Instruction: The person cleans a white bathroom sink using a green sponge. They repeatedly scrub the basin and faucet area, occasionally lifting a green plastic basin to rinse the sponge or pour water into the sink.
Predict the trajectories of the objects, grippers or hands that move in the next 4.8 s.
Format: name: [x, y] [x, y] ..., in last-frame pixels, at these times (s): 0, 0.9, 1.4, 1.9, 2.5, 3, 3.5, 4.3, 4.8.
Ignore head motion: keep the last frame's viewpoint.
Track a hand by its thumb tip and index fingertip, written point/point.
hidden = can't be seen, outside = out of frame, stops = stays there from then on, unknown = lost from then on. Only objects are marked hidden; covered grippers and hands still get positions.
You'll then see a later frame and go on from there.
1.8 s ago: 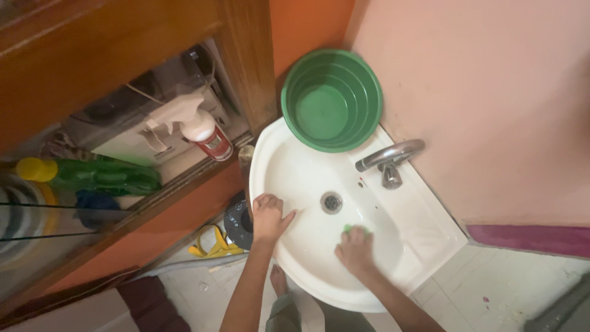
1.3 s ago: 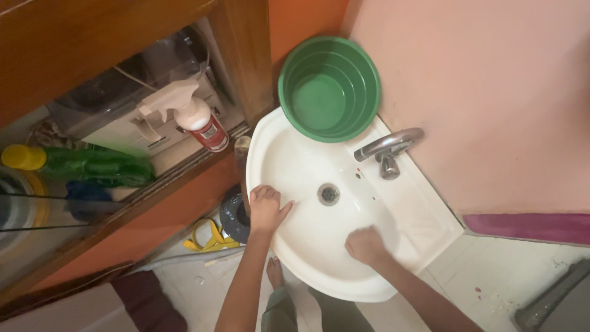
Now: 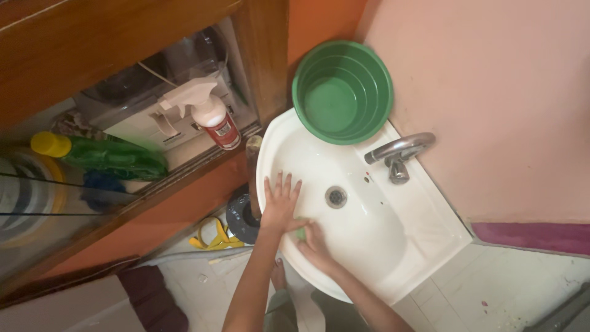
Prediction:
green sponge: [302, 234] [361, 213] [348, 192] [335, 180] [316, 197] [312, 257] [357, 249] [389, 250] [409, 234]
left hand: [309, 222]/[298, 179] [302, 202]/[287, 194] [302, 203]/[287, 195] [300, 202]/[285, 195] [298, 201]/[285, 195] [300, 198]/[287, 192] [300, 195]/[288, 189] [297, 194]/[286, 188] [300, 199]/[288, 194]
right hand: [298, 244]/[304, 220] [349, 235]/[355, 213] [330, 211]/[335, 188] [315, 201]/[322, 181] [309, 232]/[313, 203] [309, 267]/[312, 249] [352, 258]/[353, 256] [370, 257]/[388, 244] [395, 246]/[405, 226]

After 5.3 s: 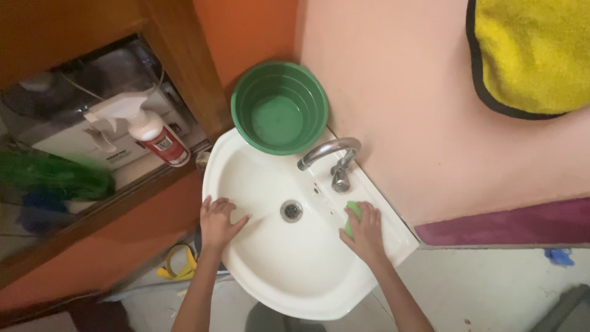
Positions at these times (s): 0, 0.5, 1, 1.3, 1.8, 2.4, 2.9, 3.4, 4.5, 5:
green sponge: [354, 216] [368, 213] [381, 241] [351, 188] [334, 254] [317, 236] [328, 244] [278, 275] [229, 205] [227, 208]
left hand: [246, 217]/[233, 210] [244, 210]/[234, 205] [244, 210]/[233, 206] [244, 211]/[233, 209] [243, 209]/[233, 206] [242, 210]/[231, 208] [239, 209]/[229, 206] [231, 208]/[226, 205] [159, 223]/[157, 219] [171, 242]/[167, 235]
right hand: [341, 231]/[349, 208] [353, 227]/[363, 208] [364, 256]/[380, 230] [338, 202]/[353, 182] [319, 274]/[328, 252] [303, 252]/[312, 232] [313, 261]/[320, 242] [272, 279]/[278, 271] [219, 221]/[229, 202] [215, 228]/[228, 205]

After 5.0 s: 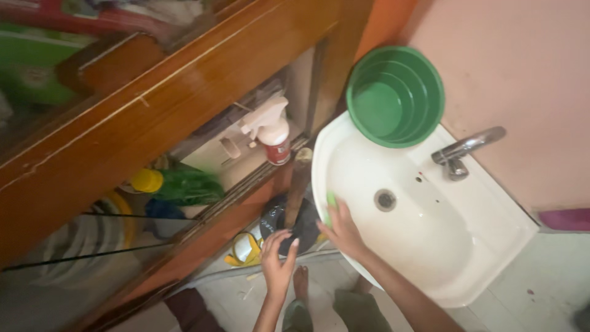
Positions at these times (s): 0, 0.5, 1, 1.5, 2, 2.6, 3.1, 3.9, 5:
green sponge: [331, 205] [360, 238] [393, 222] [421, 220] [415, 229] [396, 199] [384, 203] [363, 256] [358, 246]
left hand: [295, 243]/[288, 236] [360, 228]/[348, 214] [360, 213]/[349, 209] stops
right hand: [321, 225]/[331, 201] [355, 244]/[359, 227] [375, 233]/[382, 216] [410, 240]/[412, 218] [401, 250]/[405, 229] [374, 219]/[383, 199] [361, 223]/[373, 206] [357, 260]/[362, 252] [351, 252]/[356, 239]

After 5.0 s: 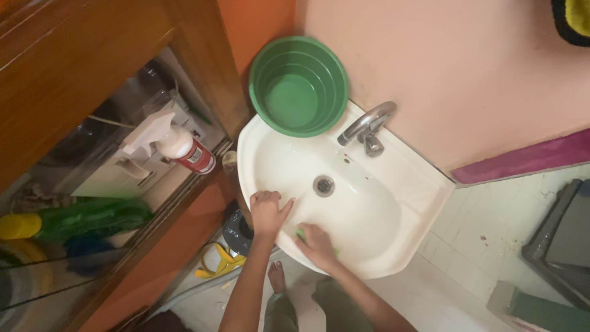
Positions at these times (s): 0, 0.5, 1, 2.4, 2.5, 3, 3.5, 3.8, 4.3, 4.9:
green sponge: [304, 236] [343, 231] [379, 227] [380, 242] [323, 247] [336, 227] [370, 215] [316, 247] [294, 225] [289, 208]
right hand: [298, 244]/[302, 230] [303, 233]/[310, 219] [345, 224]/[355, 205] [354, 240]/[350, 237] [313, 250]/[311, 237] [324, 233]/[327, 214] [352, 225]/[354, 207] [316, 261]/[313, 242] [289, 234]/[293, 212] [284, 234]/[287, 208]

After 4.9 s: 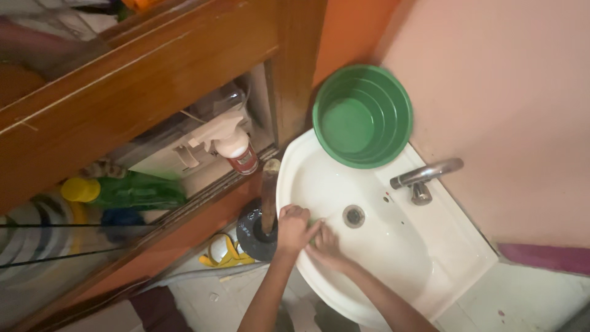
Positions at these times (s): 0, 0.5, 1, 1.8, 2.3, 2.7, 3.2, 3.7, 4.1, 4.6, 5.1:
green sponge: [314, 225] [305, 196] [294, 165] [348, 209] [380, 228] [325, 246] [433, 194] [448, 246] [440, 225] [404, 204] [362, 282]
green plastic basin: [362, 116] [362, 116] [362, 116] [362, 116] [362, 116] [362, 116] [362, 116] [362, 116] [362, 116] [377, 133] [320, 170]
left hand: [322, 220]/[308, 218] [323, 219]/[310, 202] [330, 227]/[305, 191] [324, 219]/[308, 201] [320, 218]/[307, 204] [322, 215]/[309, 202] [323, 215]/[310, 205] [324, 216]/[309, 206] [324, 216]/[308, 204] [352, 165]/[330, 162] [311, 217]/[311, 208]
right hand: [303, 250]/[312, 224] [305, 244]/[313, 222] [295, 190]/[292, 167] [328, 218]/[340, 207] [359, 252]/[370, 227] [322, 265]/[323, 251] [405, 218]/[420, 198] [431, 267]/[442, 245] [421, 250]/[432, 224] [401, 234]/[404, 208] [365, 301]/[360, 277]

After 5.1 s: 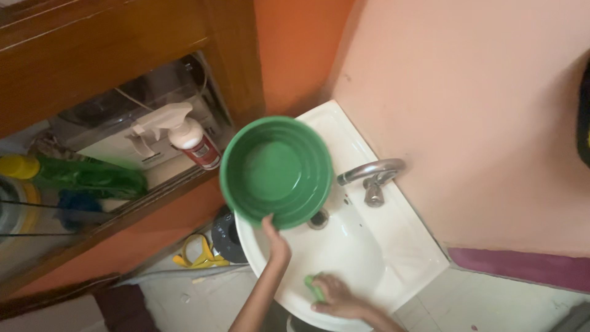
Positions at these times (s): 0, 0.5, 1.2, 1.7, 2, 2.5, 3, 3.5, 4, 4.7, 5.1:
green sponge: [314, 287] [291, 244] hidden hidden hidden [333, 127] [311, 135] [306, 137] [301, 138] hidden hidden
green plastic basin: [276, 172] [209, 217] [214, 211] [191, 230] [191, 235] [207, 219] [206, 221] [199, 227] [202, 234] [211, 225] [206, 215]
left hand: [269, 221]/[271, 212] [212, 271]/[217, 261] [215, 260]/[226, 251] [209, 275]/[221, 264] [210, 281]/[220, 266] [221, 269]/[231, 256] [223, 270]/[230, 260] [219, 276]/[227, 262] [220, 278]/[228, 265] [224, 272]/[231, 261] [221, 265]/[227, 257]
right hand: [315, 306]/[314, 282] [278, 271]/[285, 247] [313, 262]/[312, 256] [330, 180]/[332, 188] [294, 152]/[315, 133] [322, 123]/[344, 117] [302, 150]/[315, 126] [260, 205]/[246, 186] [290, 157]/[305, 133] [265, 227]/[261, 203] [285, 226]/[283, 208]

